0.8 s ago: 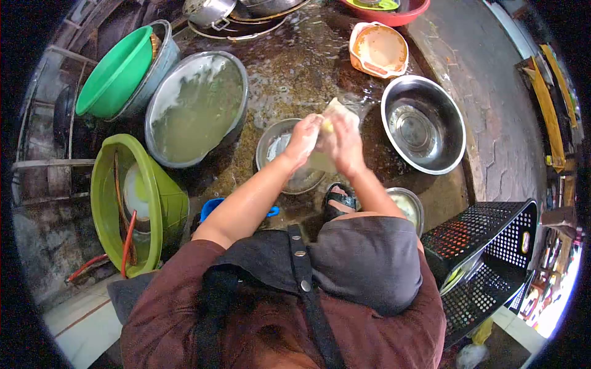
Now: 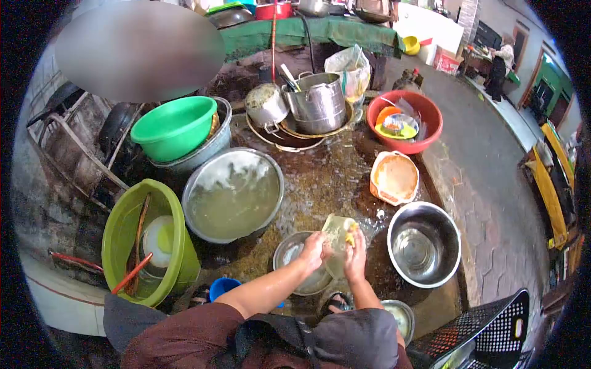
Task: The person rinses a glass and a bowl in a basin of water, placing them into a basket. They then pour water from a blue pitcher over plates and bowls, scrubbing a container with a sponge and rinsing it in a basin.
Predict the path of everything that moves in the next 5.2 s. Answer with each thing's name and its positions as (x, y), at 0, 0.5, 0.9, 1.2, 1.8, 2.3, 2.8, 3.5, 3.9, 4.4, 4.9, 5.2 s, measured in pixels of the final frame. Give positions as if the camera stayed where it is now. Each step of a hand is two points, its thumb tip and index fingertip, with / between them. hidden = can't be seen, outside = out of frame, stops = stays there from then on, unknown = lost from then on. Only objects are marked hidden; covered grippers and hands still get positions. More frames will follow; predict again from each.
clear plastic container: (338, 242) (348, 232) (343, 260) (322, 268) (339, 258) (350, 263) (352, 266) (339, 252) (342, 260) (341, 263) (347, 277) (344, 272)
yellow sponge: (351, 236) (379, 246) (376, 240) (327, 269) (313, 263) (325, 250) (325, 251) (352, 240) (333, 253) (324, 261) (331, 272) (342, 280)
left hand: (325, 233)/(328, 234) (322, 232)/(326, 239) (340, 251)/(335, 250) (339, 249)/(331, 249) (320, 248)/(324, 245) (327, 260)/(332, 252) (319, 266)/(329, 257) (320, 252)/(336, 237) (320, 262)/(334, 245) (320, 262)/(328, 252) (330, 272)/(337, 263) (335, 258)/(340, 257)
right hand: (349, 246)/(353, 233) (367, 248)/(376, 240) (378, 245)/(379, 241) (320, 276)/(321, 271) (316, 271)/(312, 264) (329, 255)/(331, 251) (329, 258)/(328, 250) (348, 255)/(346, 251) (331, 267)/(331, 261) (326, 269)/(326, 257) (330, 275)/(331, 273) (345, 278)/(346, 272)

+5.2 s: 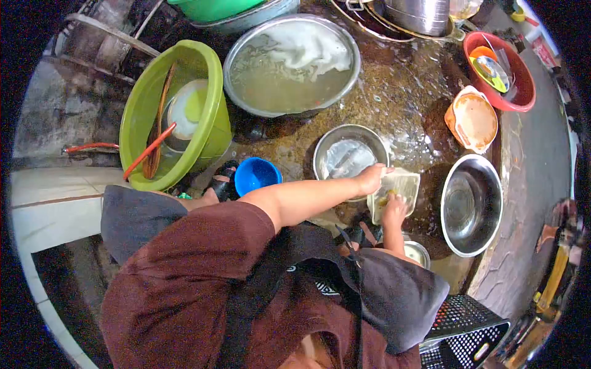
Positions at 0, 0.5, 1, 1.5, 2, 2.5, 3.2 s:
clear plastic container: (394, 194) (396, 193) (397, 187) (393, 178) (409, 181) (404, 174) (402, 150)
yellow sponge: (385, 199) (380, 199) (386, 192) (375, 187) (437, 177) (403, 164) (412, 169)
left hand: (392, 174)/(396, 175) (389, 171)/(396, 171) (388, 170)/(395, 167) (380, 164)/(384, 159) (397, 172)/(392, 176) (398, 153)/(404, 155) (377, 127)/(382, 130)
right hand: (389, 199)/(392, 192) (387, 204)/(388, 200) (390, 198)/(391, 192) (374, 200)/(381, 190) (423, 186)/(432, 175) (402, 178)/(411, 164) (401, 181)/(417, 167)

